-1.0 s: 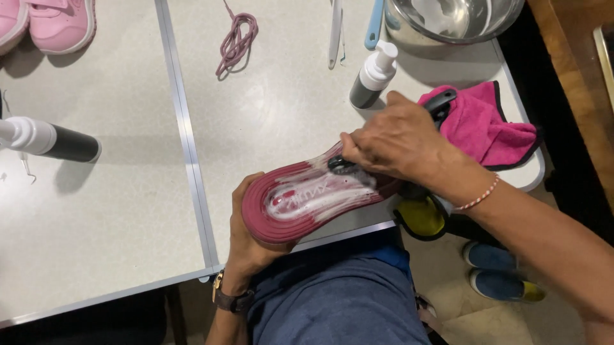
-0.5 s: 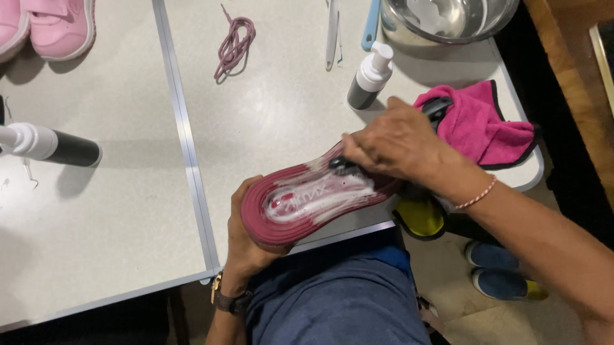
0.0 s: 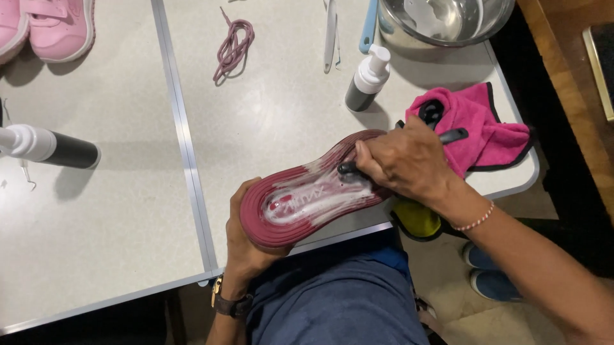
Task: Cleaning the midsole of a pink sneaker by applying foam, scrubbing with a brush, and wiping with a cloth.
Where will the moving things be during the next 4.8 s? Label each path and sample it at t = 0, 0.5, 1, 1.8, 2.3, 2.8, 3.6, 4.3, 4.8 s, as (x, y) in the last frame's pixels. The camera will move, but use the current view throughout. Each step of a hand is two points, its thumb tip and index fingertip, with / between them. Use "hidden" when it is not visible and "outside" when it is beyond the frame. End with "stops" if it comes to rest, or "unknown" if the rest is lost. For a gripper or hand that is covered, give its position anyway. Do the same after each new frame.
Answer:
black scrubbing brush: (401, 152) (409, 173) (409, 173) (418, 180) (422, 201) (420, 197) (406, 202) (419, 148) (416, 162)
right hand: (360, 152)/(383, 167) (368, 166)/(390, 182) (365, 168)/(386, 184) (372, 171)/(396, 190) (381, 182)/(399, 205) (381, 177)/(399, 201) (369, 181)/(386, 201) (370, 145)/(395, 166) (367, 157)/(392, 170)

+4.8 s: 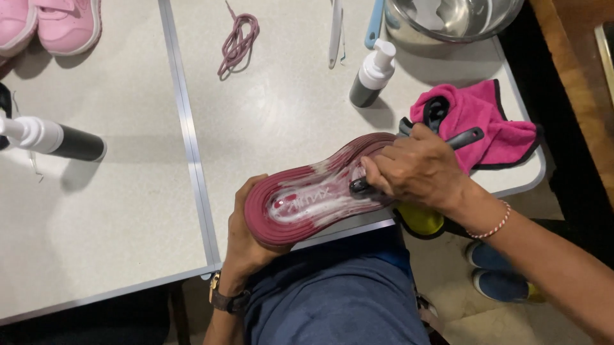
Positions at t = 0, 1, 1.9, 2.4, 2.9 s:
pink sneaker with maroon sole: (322, 192) (324, 195) (327, 197) (311, 186) (312, 186)
black scrubbing brush: (416, 161) (427, 176) (422, 176) (387, 181) (379, 183)
left hand: (302, 244)/(261, 180) (307, 241)/(263, 181) (308, 250)/(265, 190) (305, 241)/(264, 216) (299, 230)/(270, 202)
right hand: (367, 155)/(393, 169) (374, 163)/(399, 180) (375, 160)/(397, 186) (368, 180)/(356, 162) (355, 171)/(346, 148)

